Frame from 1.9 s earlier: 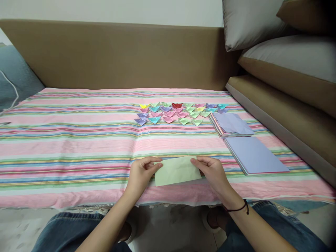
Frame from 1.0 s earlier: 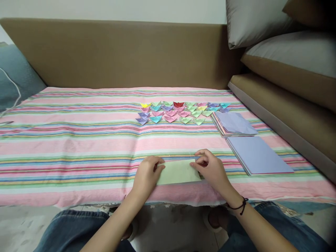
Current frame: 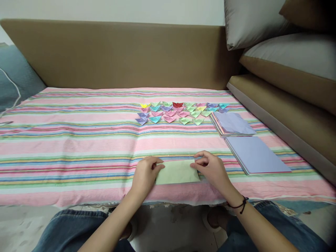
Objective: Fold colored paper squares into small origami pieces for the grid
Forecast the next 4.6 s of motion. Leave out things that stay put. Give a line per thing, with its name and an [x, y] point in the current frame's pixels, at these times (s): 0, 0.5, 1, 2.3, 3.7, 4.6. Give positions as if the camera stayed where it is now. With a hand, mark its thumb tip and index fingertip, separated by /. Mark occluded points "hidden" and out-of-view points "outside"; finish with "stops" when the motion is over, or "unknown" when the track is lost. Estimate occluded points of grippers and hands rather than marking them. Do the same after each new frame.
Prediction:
left hand: [163, 164]/[164, 165] [162, 165]/[164, 159] [161, 164]/[165, 160] [173, 177]/[179, 167] [172, 183]/[178, 169] [158, 190]/[160, 163]
right hand: [192, 163]/[195, 159] [193, 163]/[198, 160] [193, 163]/[198, 160] [182, 176]/[176, 166] [198, 177]/[181, 170] [182, 183]/[177, 175]

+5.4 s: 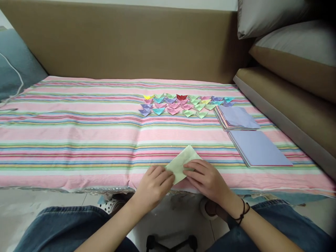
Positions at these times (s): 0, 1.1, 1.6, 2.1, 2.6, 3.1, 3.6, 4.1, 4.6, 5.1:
light green paper sheet: [182, 165] [183, 159] [182, 160] [182, 162] [182, 160] [181, 160] [182, 159] [181, 160] [180, 159] [181, 157]
left hand: [172, 181]/[176, 178] [166, 167]/[166, 163] [168, 171]/[167, 166] [168, 174]/[169, 174] [169, 168]/[165, 173] [168, 166]/[164, 171] [168, 165]/[163, 171] [165, 165]/[163, 166] [177, 190]/[180, 175] [182, 195]/[178, 174]
right hand: [189, 176]/[182, 175] [183, 167]/[189, 173] [183, 172]/[186, 173] [181, 175]/[184, 178] [182, 169]/[187, 175] [181, 166]/[187, 172] [181, 165]/[188, 171] [183, 165]/[185, 165] [181, 165]/[175, 162] [182, 165]/[176, 162]

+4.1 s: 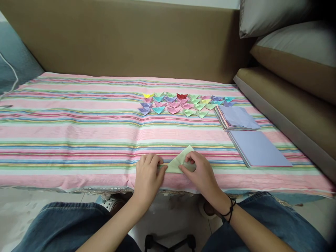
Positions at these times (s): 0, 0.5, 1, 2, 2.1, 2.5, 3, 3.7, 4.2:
left hand: [165, 165]/[163, 166] [177, 190]/[180, 175] [181, 196]/[178, 174] [178, 191]/[172, 172] [173, 188]/[167, 171] [162, 179]/[160, 164] [172, 185]/[174, 172] [171, 188]/[177, 173] [166, 190]/[165, 173]
right hand: [183, 165]/[185, 164] [181, 165]/[175, 162] [182, 164]/[176, 162] [180, 167]/[176, 161] [180, 167]/[176, 161] [180, 167]/[176, 162] [176, 169]/[176, 161] [189, 171]/[182, 162] [189, 172]/[183, 161]

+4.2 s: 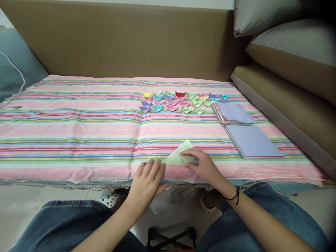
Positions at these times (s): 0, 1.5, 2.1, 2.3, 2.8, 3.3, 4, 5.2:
light green paper sheet: [180, 155] [174, 168] [177, 160] [181, 157] [172, 155] stops
left hand: [166, 181]/[165, 165] [172, 152]/[171, 151] [178, 151]/[180, 148] [179, 155]/[180, 155] [180, 186]/[184, 167] [177, 185]/[183, 167] [166, 160]/[167, 154] [164, 152]/[163, 148]
right hand: [187, 164]/[181, 154] [184, 159]/[184, 159] [186, 159]/[186, 159] [185, 158]/[182, 159] [189, 166]/[180, 162] [187, 162]/[177, 156] [177, 168]/[176, 167] [176, 157]/[176, 154]

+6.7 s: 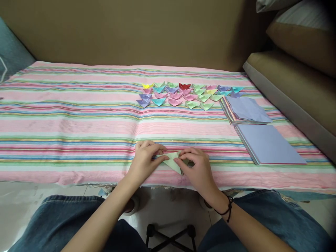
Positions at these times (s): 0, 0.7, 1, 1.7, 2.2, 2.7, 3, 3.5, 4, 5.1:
left hand: [167, 156]/[167, 150] [165, 154]/[163, 150] [164, 154]/[163, 151] [171, 173]/[172, 164] [169, 176]/[163, 161] [160, 170]/[158, 156] [173, 187]/[175, 171] [160, 171]/[156, 157] [170, 178]/[170, 161] [171, 204]/[181, 172]
right hand: [176, 158]/[178, 163] [178, 158]/[181, 158] [176, 158]/[174, 155] [176, 157]/[174, 157] [176, 158]/[174, 158] [176, 158]/[174, 158] [176, 158]/[174, 158] [176, 158]/[174, 158] [176, 158]/[174, 158] [182, 169]/[174, 155]

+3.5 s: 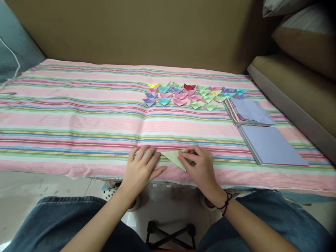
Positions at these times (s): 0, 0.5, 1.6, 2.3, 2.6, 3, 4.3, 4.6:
light green paper sheet: [176, 158] [176, 158] [180, 159] [187, 153] [185, 161] [190, 158] [183, 146] [185, 145]
left hand: [165, 166]/[161, 154] [174, 173]/[175, 157] [175, 199]/[185, 169] [162, 151]/[158, 138] [185, 158]/[180, 149] [187, 152]/[188, 148] [184, 151]/[179, 141] [185, 151]/[181, 143]
right hand: [181, 155]/[178, 155] [180, 155]/[178, 155] [186, 166]/[179, 152] [199, 156]/[193, 157] [197, 152]/[192, 156] [195, 153]/[196, 146] [184, 157]/[183, 145] [185, 156]/[182, 144]

